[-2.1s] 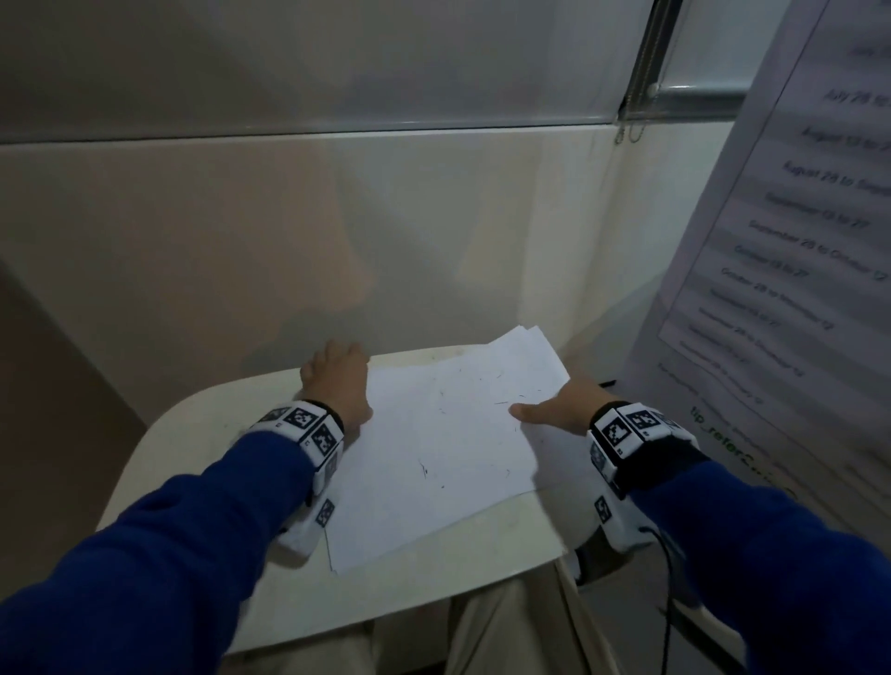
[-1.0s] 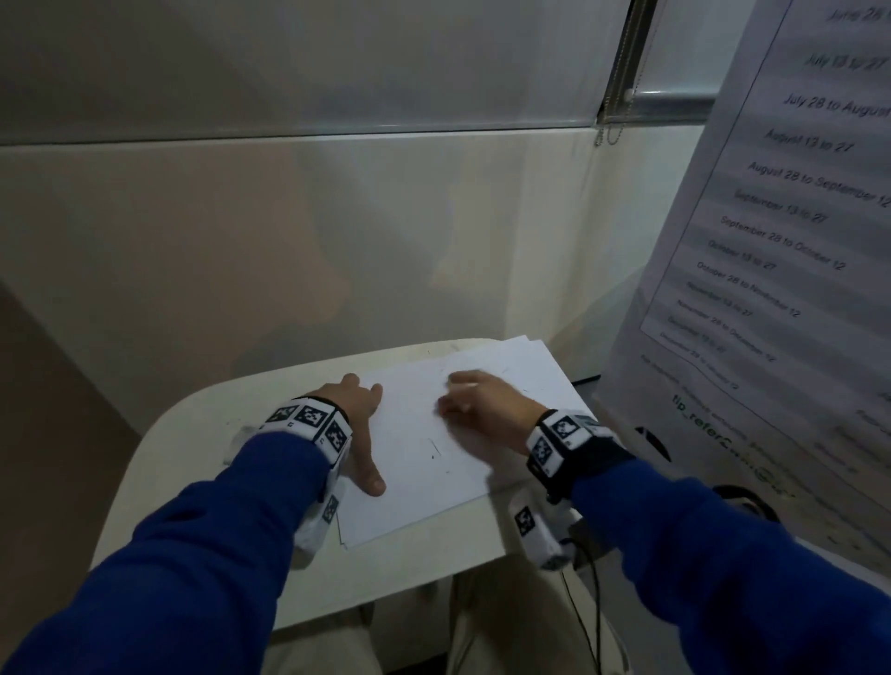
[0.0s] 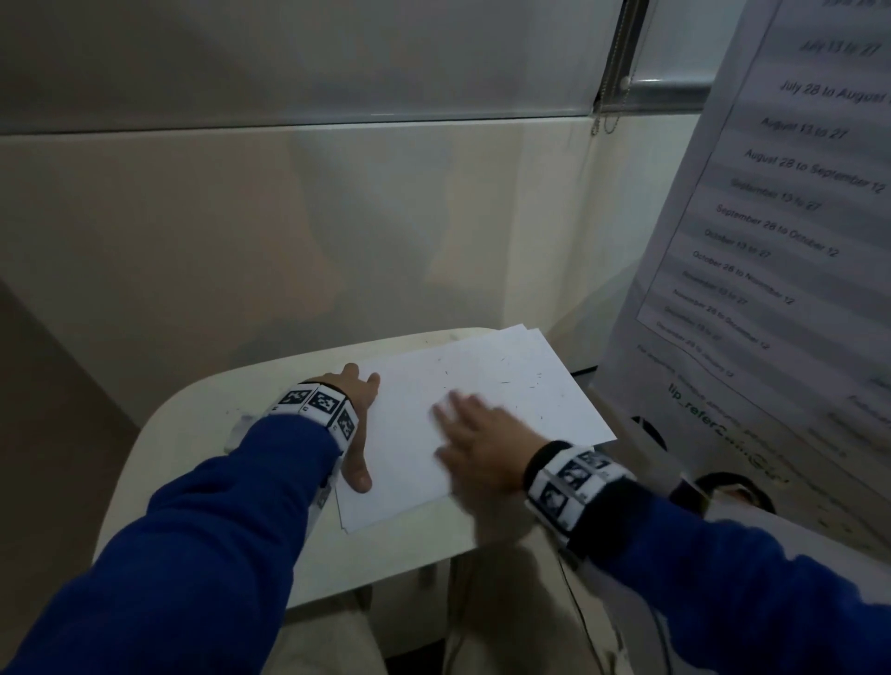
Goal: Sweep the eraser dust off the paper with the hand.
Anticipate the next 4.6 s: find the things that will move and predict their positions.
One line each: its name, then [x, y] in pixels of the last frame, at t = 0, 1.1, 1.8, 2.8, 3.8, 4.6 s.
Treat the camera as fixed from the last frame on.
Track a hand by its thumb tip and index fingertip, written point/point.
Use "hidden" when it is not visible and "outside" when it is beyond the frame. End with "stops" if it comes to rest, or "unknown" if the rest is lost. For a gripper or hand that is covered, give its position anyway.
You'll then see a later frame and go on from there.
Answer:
right hand: [447, 457]/[439, 414] [436, 464]/[425, 419] [530, 420]/[534, 384] [513, 369]/[520, 366] [479, 354]/[507, 339] [477, 425]/[468, 391]

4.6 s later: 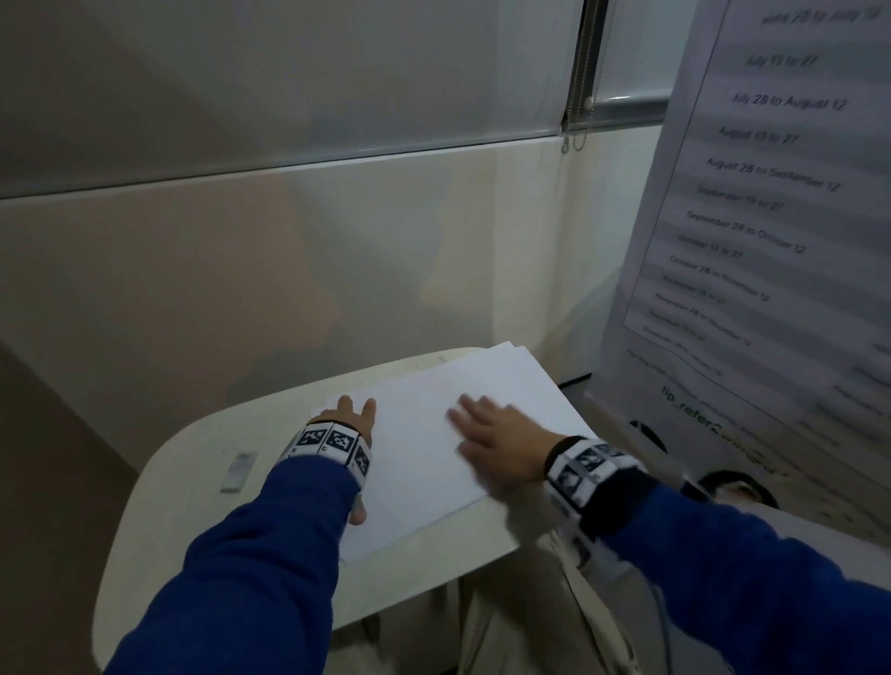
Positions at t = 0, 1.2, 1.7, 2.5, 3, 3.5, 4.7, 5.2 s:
left hand: [356, 505]/[369, 391] [361, 489]/[370, 391] [358, 502]/[368, 390] [360, 470]/[365, 393] [345, 454]/[348, 392] [345, 454]/[348, 394] [354, 501]/[340, 394] [356, 478]/[349, 412]
right hand: [470, 445]/[460, 411] [521, 396]/[524, 379] [475, 390]/[479, 367] [480, 372]/[496, 362] [452, 376]/[472, 363] [472, 374]/[485, 362] [390, 433]/[386, 400] [424, 433]/[426, 402]

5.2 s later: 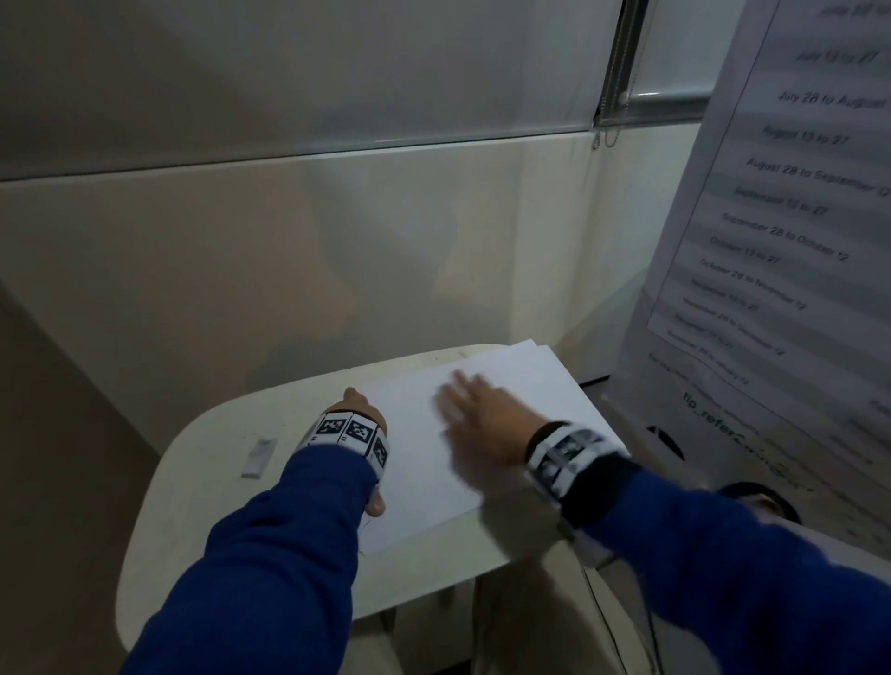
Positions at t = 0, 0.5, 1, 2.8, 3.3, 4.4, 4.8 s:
left hand: [376, 471]/[370, 404] [374, 460]/[370, 397] [372, 458]/[368, 396] [362, 453]/[353, 400] [369, 457]/[363, 409] [369, 450]/[366, 404] [366, 449]/[364, 411]
right hand: [445, 429]/[446, 398] [468, 444]/[466, 407] [487, 423]/[487, 392] [520, 381]/[545, 356] [499, 395]/[518, 363] [489, 421]/[494, 396] [549, 412]/[561, 384]

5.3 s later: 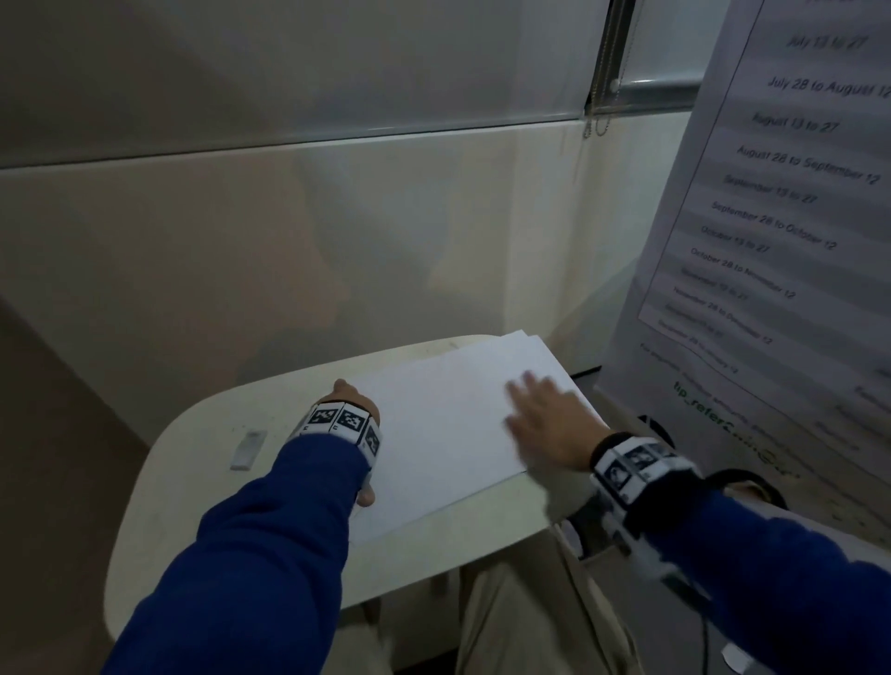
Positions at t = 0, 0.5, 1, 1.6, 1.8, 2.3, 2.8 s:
stack of white paper sheets: [451, 429] [451, 429] [452, 432] [415, 464] [417, 462] [421, 457] [399, 448]
left hand: [361, 443]/[360, 394] [359, 444]/[355, 401] [384, 480]/[345, 440] [383, 448]/[364, 387] [390, 449]/[353, 417] [378, 428]/[349, 377] [361, 428]/[319, 420]
right hand: [509, 398]/[516, 383] [525, 408]/[530, 374] [537, 406]/[550, 357] [453, 382]/[455, 330] [447, 413]/[491, 366] [467, 420]/[514, 367] [437, 408]/[456, 354]

